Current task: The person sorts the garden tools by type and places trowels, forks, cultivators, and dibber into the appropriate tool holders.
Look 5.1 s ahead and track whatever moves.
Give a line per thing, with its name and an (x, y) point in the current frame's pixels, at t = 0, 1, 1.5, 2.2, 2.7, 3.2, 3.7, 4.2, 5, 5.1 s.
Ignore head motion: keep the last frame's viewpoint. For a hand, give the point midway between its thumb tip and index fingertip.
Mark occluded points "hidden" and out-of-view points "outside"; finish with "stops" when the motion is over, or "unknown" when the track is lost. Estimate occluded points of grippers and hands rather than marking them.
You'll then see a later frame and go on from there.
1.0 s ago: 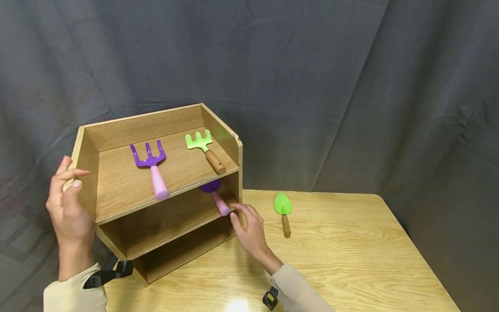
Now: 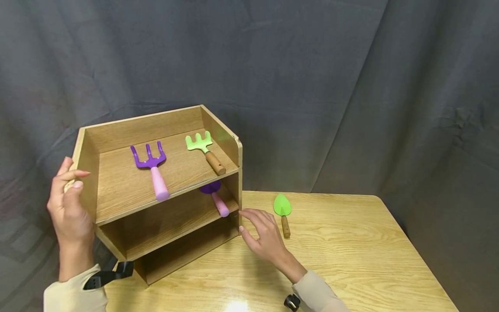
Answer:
right hand: (242, 222) (251, 228) (260, 227) (270, 227) (276, 227) (281, 227) (287, 226) (290, 227) stops

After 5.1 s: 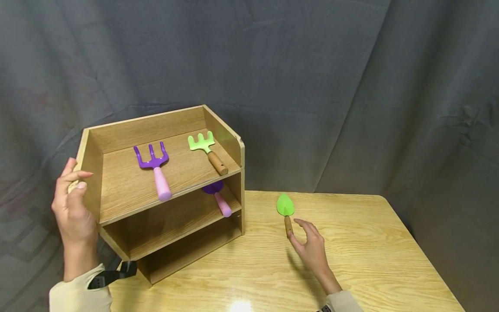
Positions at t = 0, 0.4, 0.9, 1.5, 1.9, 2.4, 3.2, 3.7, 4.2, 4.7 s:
left hand: (84, 178) (83, 178) (84, 178) (82, 174) (79, 172) (73, 170) (75, 174) stops

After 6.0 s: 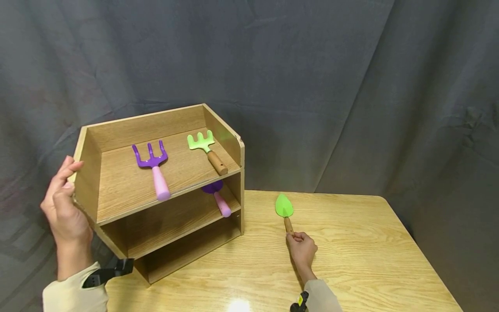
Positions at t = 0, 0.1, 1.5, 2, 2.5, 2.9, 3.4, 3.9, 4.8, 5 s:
right hand: (294, 237) (294, 237) (299, 240) (303, 240) (305, 240) (306, 239) (308, 238) (310, 238) (313, 242) (314, 244)

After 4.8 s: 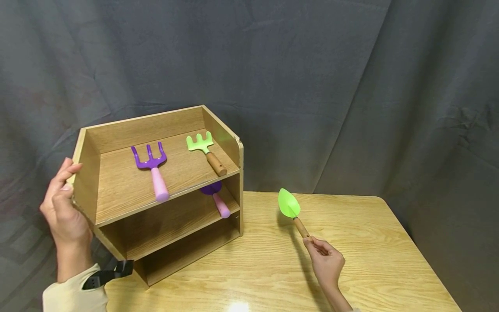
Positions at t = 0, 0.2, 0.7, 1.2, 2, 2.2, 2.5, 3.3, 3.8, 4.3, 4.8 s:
green trowel with wooden handle: (294, 217) (294, 217) (294, 218) (296, 219) (294, 220) (294, 222) (292, 222) (282, 224) (278, 224) (272, 226) (260, 226)
right hand: (312, 242) (313, 244) (314, 247) (318, 251) (319, 254) (319, 256) (319, 256) (312, 259) (307, 261) (303, 261) (290, 260)

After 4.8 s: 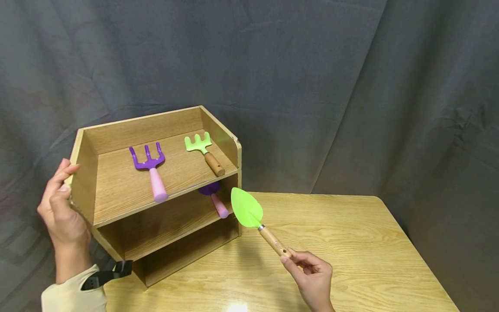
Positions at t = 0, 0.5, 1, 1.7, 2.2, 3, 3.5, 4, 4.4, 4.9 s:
green trowel with wooden handle: (258, 225) (246, 225) (231, 229) (216, 231) (207, 230) (201, 227) (198, 225) (195, 223) (189, 222) (186, 218)
right hand: (288, 259) (277, 259) (260, 261) (244, 262) (234, 260) (224, 254) (219, 249) (213, 247) (204, 246) (199, 241)

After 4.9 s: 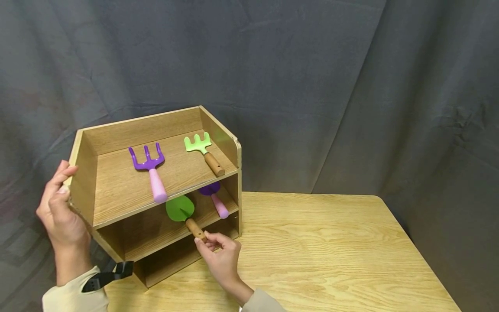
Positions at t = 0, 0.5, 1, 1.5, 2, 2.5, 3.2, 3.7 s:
green trowel with wooden handle: (186, 218) (183, 218) (182, 218) (181, 216) (179, 214) stops
right hand: (200, 241) (195, 240) (192, 239) (189, 238) (187, 235) (184, 233) (192, 233) (215, 232)

